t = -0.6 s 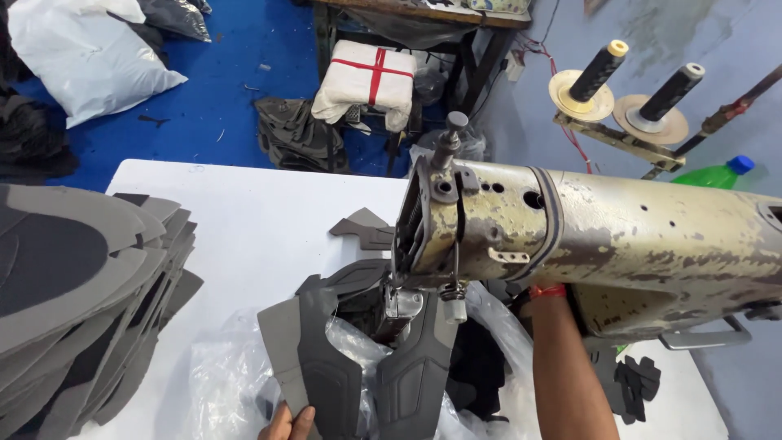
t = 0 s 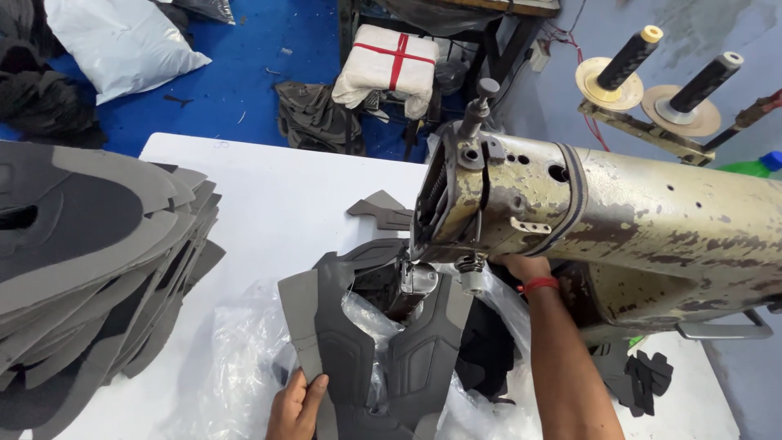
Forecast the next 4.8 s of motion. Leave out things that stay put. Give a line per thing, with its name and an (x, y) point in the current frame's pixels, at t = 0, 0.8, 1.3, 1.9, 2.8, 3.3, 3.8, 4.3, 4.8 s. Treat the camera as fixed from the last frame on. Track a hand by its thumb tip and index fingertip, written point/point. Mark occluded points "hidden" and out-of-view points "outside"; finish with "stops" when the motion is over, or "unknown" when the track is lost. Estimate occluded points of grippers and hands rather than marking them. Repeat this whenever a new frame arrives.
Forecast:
black and grey shoe upper: (379, 342) (361, 352) stops
bunch of dark grey cut fabric pieces: hidden (579, 331) (430, 382) hidden hidden (492, 308) (443, 353) (434, 349) (441, 349)
left hand: (321, 381)/(322, 369) (298, 386)/(276, 362) (468, 425)/(468, 397) (529, 341)/(547, 284) (490, 332)/(477, 311) (490, 335)/(483, 293) (425, 321)/(463, 347) (433, 334)/(468, 360) (402, 327)/(471, 343)
right hand: (493, 258)/(506, 244) (570, 337)/(588, 333) (455, 435)/(461, 402) (647, 395)/(662, 397) (494, 246)/(506, 224) (507, 319)/(520, 298) (476, 400)/(490, 380) (441, 396)/(457, 373) (432, 394)/(456, 374)

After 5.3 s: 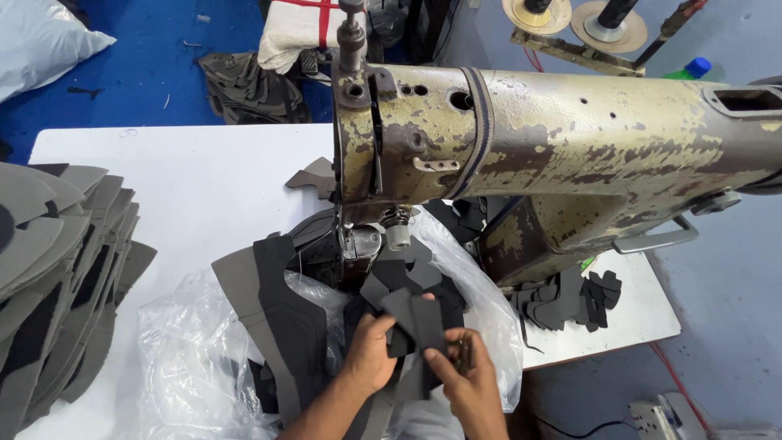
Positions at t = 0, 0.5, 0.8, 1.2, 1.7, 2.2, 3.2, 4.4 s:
bunch of dark grey cut fabric pieces: (407, 312) (427, 301) (427, 301) (433, 317) (429, 308) (429, 313) (465, 325) (570, 286)
green-handled thread snips: (464, 354) (503, 350) (522, 361) hidden hidden hidden (495, 375) (526, 371)
left hand: (394, 306)/(419, 298) (424, 301)/(430, 293) (393, 281)/(418, 296) (419, 302)/(433, 311) (409, 304)/(428, 315) (420, 297)/(434, 318) (453, 321)/(446, 323) (464, 341)/(479, 333)
right hand: (422, 352)/(437, 345) (483, 352)/(477, 347) (494, 357)/(487, 347) (468, 351)/(452, 307) (461, 330)/(465, 316) (441, 360)/(432, 327) (466, 367)/(467, 358) (525, 337)/(497, 336)

